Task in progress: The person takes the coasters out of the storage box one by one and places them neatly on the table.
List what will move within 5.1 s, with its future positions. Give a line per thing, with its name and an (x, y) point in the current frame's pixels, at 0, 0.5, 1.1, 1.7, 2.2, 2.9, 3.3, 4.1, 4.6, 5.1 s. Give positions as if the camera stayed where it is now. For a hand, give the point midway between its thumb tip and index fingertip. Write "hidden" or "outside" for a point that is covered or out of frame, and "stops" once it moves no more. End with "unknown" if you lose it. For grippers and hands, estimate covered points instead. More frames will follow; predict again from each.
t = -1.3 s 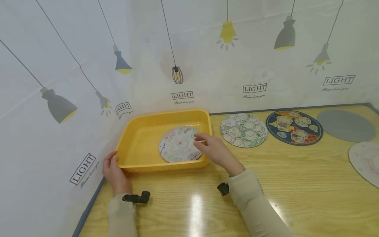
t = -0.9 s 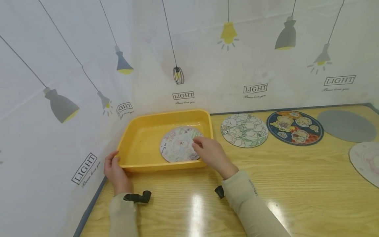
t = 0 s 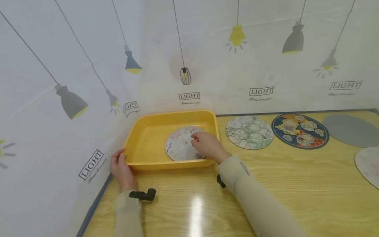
right hand: (191, 138) (194, 145) (199, 145) (198, 144) (197, 138) (197, 141) (196, 135) (195, 144) (196, 137) (195, 140)

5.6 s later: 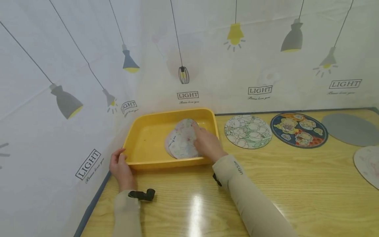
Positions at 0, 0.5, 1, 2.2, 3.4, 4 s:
white pastel floral round coaster: (185, 140) (185, 139) (188, 136) (190, 129) (197, 131) (204, 132)
right hand: (194, 130) (194, 132) (197, 124) (202, 122) (211, 127) (219, 129)

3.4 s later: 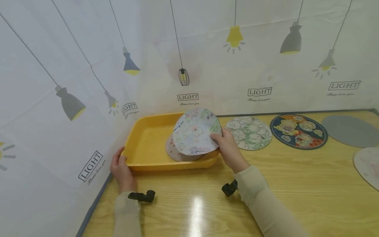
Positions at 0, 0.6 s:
right hand: (211, 128) (219, 130)

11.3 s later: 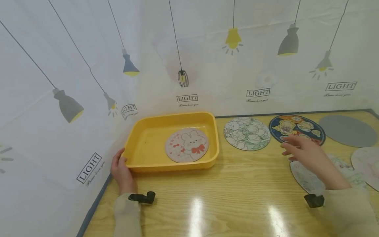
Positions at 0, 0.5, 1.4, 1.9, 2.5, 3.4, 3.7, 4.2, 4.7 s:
right hand: (277, 140) (250, 135) (208, 132) (197, 135) (196, 140) (195, 145) (196, 142) (196, 138) (195, 136)

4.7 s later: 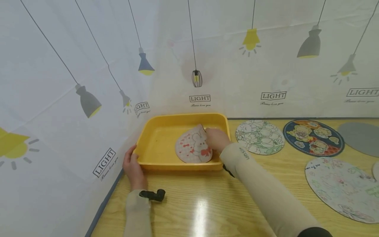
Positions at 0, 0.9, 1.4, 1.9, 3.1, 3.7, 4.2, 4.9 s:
pink bunny round coaster: (195, 145) (193, 141) (195, 139) (203, 135) (230, 136) (251, 141) (269, 152) (271, 173)
right hand: (206, 137) (205, 132) (207, 130) (217, 128) (250, 132) (274, 139) (290, 152) (295, 168)

